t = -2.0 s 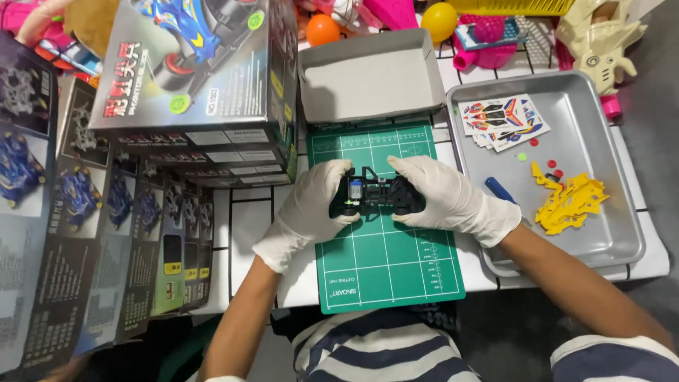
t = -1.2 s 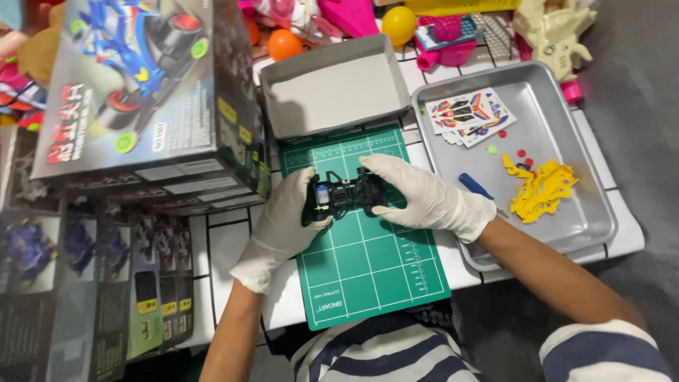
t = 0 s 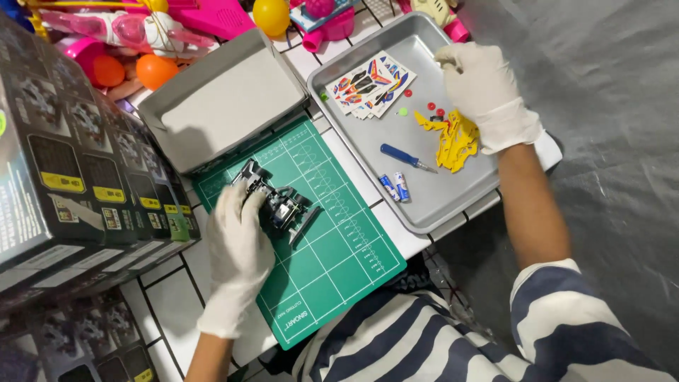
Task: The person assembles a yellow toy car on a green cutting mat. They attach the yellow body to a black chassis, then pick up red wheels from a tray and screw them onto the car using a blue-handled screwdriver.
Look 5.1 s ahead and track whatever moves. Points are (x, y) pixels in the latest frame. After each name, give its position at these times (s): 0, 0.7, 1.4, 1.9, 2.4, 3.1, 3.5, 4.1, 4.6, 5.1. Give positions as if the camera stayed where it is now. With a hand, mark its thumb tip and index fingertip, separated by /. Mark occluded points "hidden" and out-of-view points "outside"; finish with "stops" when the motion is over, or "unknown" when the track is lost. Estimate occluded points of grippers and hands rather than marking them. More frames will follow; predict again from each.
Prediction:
yellow car body shell: (457, 141) (442, 138) (366, 91) (274, 176) (243, 184) (292, 207) (242, 206) (232, 187) (242, 195) (264, 212)
small yellow spoiler: (426, 122) (426, 122) (426, 122) (426, 122) (426, 122) (430, 106) (372, 92) (267, 170) (281, 165) (270, 222)
left hand: (239, 223)/(254, 193) (287, 223)/(255, 192) (279, 213)/(253, 213) (285, 192)/(289, 203) (251, 187)/(260, 190) (294, 209)/(286, 188) (252, 197)/(236, 182) (237, 191)/(220, 185) (212, 210)/(246, 210) (281, 222)/(265, 207)
right hand: (454, 64)/(434, 57) (448, 115)/(451, 95) (385, 66)/(377, 57) (318, 171)/(300, 165) (311, 188)/(289, 157) (426, 119)/(427, 109) (364, 100)/(368, 77) (274, 164)/(271, 155) (283, 160)/(281, 150) (276, 200)/(271, 204)

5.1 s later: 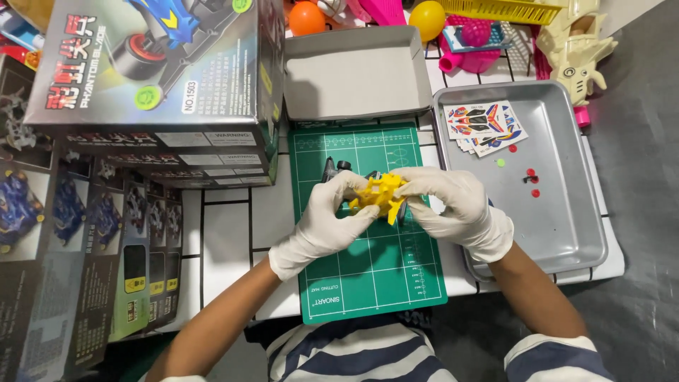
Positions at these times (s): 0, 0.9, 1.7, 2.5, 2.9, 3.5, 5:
yellow car body shell: (376, 194) (371, 207) (373, 220) (373, 224) (377, 226) (385, 225) (397, 218)
small yellow spoiler: (396, 208) (375, 219) (378, 235) (376, 240) (376, 240) (395, 237) (405, 232)
left hand: (379, 210)/(374, 190) (378, 216)/(379, 206) (390, 231)/(383, 208) (389, 241)/(384, 214) (387, 246)/(384, 223) (394, 244)/(384, 226) (390, 229)/(391, 212)
right hand: (401, 190)/(398, 192) (404, 223)/(395, 205) (392, 245)/(387, 231) (384, 253)/(385, 228) (387, 255)/(384, 227) (390, 237)/(386, 208) (394, 236)/(398, 204)

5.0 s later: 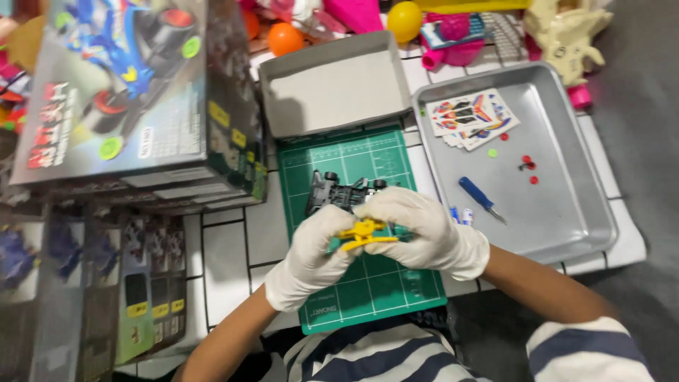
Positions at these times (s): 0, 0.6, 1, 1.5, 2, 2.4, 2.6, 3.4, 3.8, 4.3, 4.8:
black toy car chassis: (346, 195) (346, 195) (351, 200) (356, 207) (357, 200) (357, 197) (359, 196) (355, 198) (349, 199) (368, 176) (352, 208)
yellow car body shell: (363, 229) (356, 206) (349, 211) (372, 199) (343, 197) (344, 196) (343, 195) (352, 194) (353, 196) (374, 196) (357, 228)
small yellow spoiler: (368, 243) (386, 191) (383, 187) (418, 198) (374, 190) (378, 192) (376, 195) (388, 194) (385, 191) (391, 204) (359, 235)
left hand: (360, 240)/(360, 223) (352, 212)/(334, 160) (344, 210)/(346, 174) (305, 194)/(304, 170) (319, 215)/(308, 197) (317, 210)/(308, 202) (320, 215)/(312, 202) (313, 214)/(306, 197) (327, 206)/(310, 191) (355, 222)/(314, 165) (374, 218)/(366, 190)
right hand: (357, 248)/(360, 216) (379, 219)/(386, 164) (411, 223)/(412, 139) (403, 216)/(401, 174) (371, 204)/(363, 183) (367, 210)/(358, 183) (364, 211)/(358, 168) (389, 194)/(392, 155) (365, 199)/(400, 213) (380, 208)/(392, 168) (360, 220)/(355, 212)

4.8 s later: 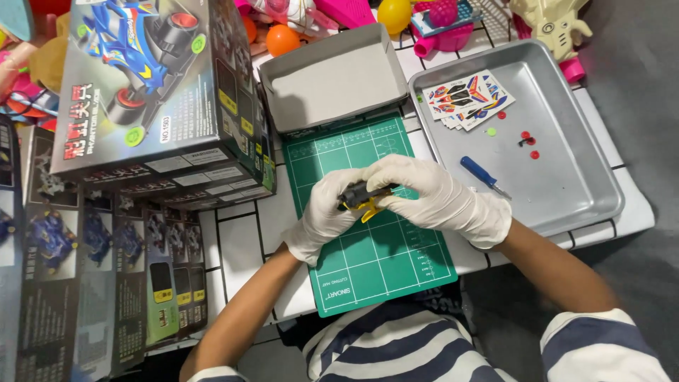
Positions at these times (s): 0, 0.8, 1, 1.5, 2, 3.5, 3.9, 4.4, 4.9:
black toy car chassis: (363, 193) (356, 183) (357, 180) (358, 185) (356, 181) (350, 179) (350, 184) (348, 180) (344, 194)
yellow car body shell: (368, 207) (360, 193) (360, 191) (364, 195) (360, 192) (354, 195) (355, 203) (354, 194) (349, 208)
small yellow spoiler: (371, 213) (369, 200) (369, 198) (372, 201) (371, 196) (361, 201) (360, 209) (366, 197) (355, 214)
small black clip: (524, 142) (524, 142) (530, 140) (545, 135) (470, 135) hidden hidden hidden hidden
left hand: (384, 199)/(375, 172) (371, 193)/(360, 169) (369, 193)/(359, 165) (374, 195)/(360, 167) (372, 189)/(356, 163) (365, 192)/(344, 156) (357, 192)/(339, 157) (363, 191)/(344, 156) (370, 200)/(355, 165)
right hand: (371, 197)/(365, 190) (413, 158)/(407, 134) (504, 129)/(501, 118) (546, 135)/(542, 127) (474, 139)/(475, 125) (359, 178)/(380, 153) (358, 185)/(376, 146) (374, 190)/(369, 136) (350, 196)/(327, 168)

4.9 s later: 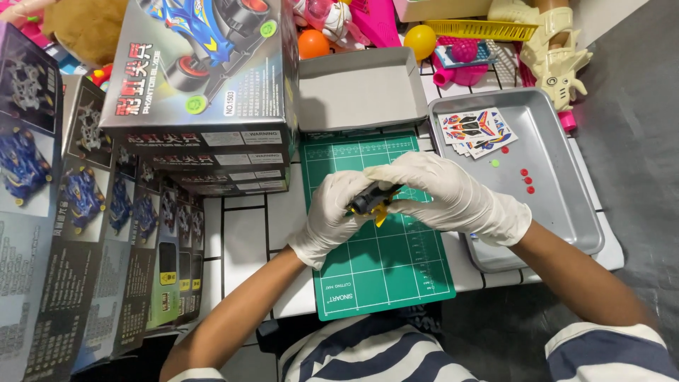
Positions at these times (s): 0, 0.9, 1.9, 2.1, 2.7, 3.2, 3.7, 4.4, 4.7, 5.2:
black toy car chassis: (372, 197) (373, 198) (374, 183) (374, 180) (373, 179) (369, 176) (380, 184) (383, 185) (379, 184) (372, 180)
yellow car body shell: (376, 211) (376, 212) (370, 198) (370, 195) (372, 193) (368, 188) (378, 181) (380, 183) (377, 182) (371, 172)
small yellow spoiler: (381, 218) (385, 217) (392, 197) (395, 199) (397, 198) (385, 171) (390, 154) (401, 179) stops
left hand: (391, 207)/(383, 172) (383, 210)/(379, 175) (384, 206)/(367, 180) (387, 205)/(370, 178) (388, 204)/(371, 177) (388, 180)/(364, 172) (397, 214)/(362, 169) (353, 211)/(368, 170) (347, 205)/(368, 166) (388, 209)/(393, 165)
right hand: (381, 199)/(369, 169) (382, 197)/(373, 187) (390, 179)/(379, 162) (392, 180)/(382, 155) (388, 180)/(380, 152) (389, 158)/(385, 144) (403, 163)/(404, 159) (498, 147)/(483, 138) (540, 186)/(536, 185) (538, 192)/(538, 191)

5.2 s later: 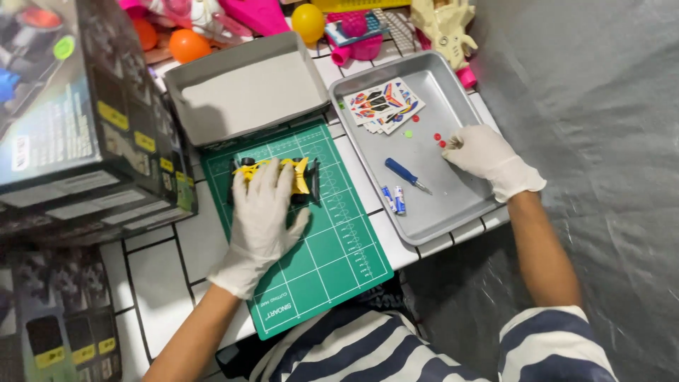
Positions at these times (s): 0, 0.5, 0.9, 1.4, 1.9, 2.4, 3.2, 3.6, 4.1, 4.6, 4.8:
black toy car chassis: (276, 184) (267, 198) (266, 220) (272, 222) (273, 221) (274, 220) (277, 217) (284, 212) (281, 206) (291, 209) (292, 206)
yellow car body shell: (273, 176) (270, 195) (268, 219) (274, 219) (275, 220) (277, 218) (275, 213) (278, 204) (273, 197) (287, 203) (287, 202)
small yellow spoiler: (302, 176) (293, 205) (280, 233) (284, 232) (285, 233) (285, 231) (286, 229) (294, 217) (292, 208) (302, 205) (303, 202)
small red wheel: (446, 153) (424, 135) (369, 184) (313, 234) (312, 235) (311, 234) (313, 233) (318, 216) (315, 202) (323, 195) (321, 187)
left hand: (304, 209)/(290, 164) (321, 227)/(290, 196) (272, 201)/(282, 205) (288, 204)/(284, 194) (289, 204)/(285, 194) (290, 202)/(285, 193) (283, 215)/(286, 178) (287, 203)/(282, 173) (285, 193)/(264, 184) (301, 223)/(290, 175) (307, 219)/(286, 176)
right hand: (447, 155)/(449, 154) (424, 140)/(419, 130) (367, 190)/(362, 175) (311, 237)/(303, 225) (310, 233)/(299, 227) (305, 235)/(301, 228) (411, 188)/(423, 211) (446, 148)/(450, 147) (446, 141)/(444, 139) (452, 148)/(446, 138) (451, 147)/(443, 139)

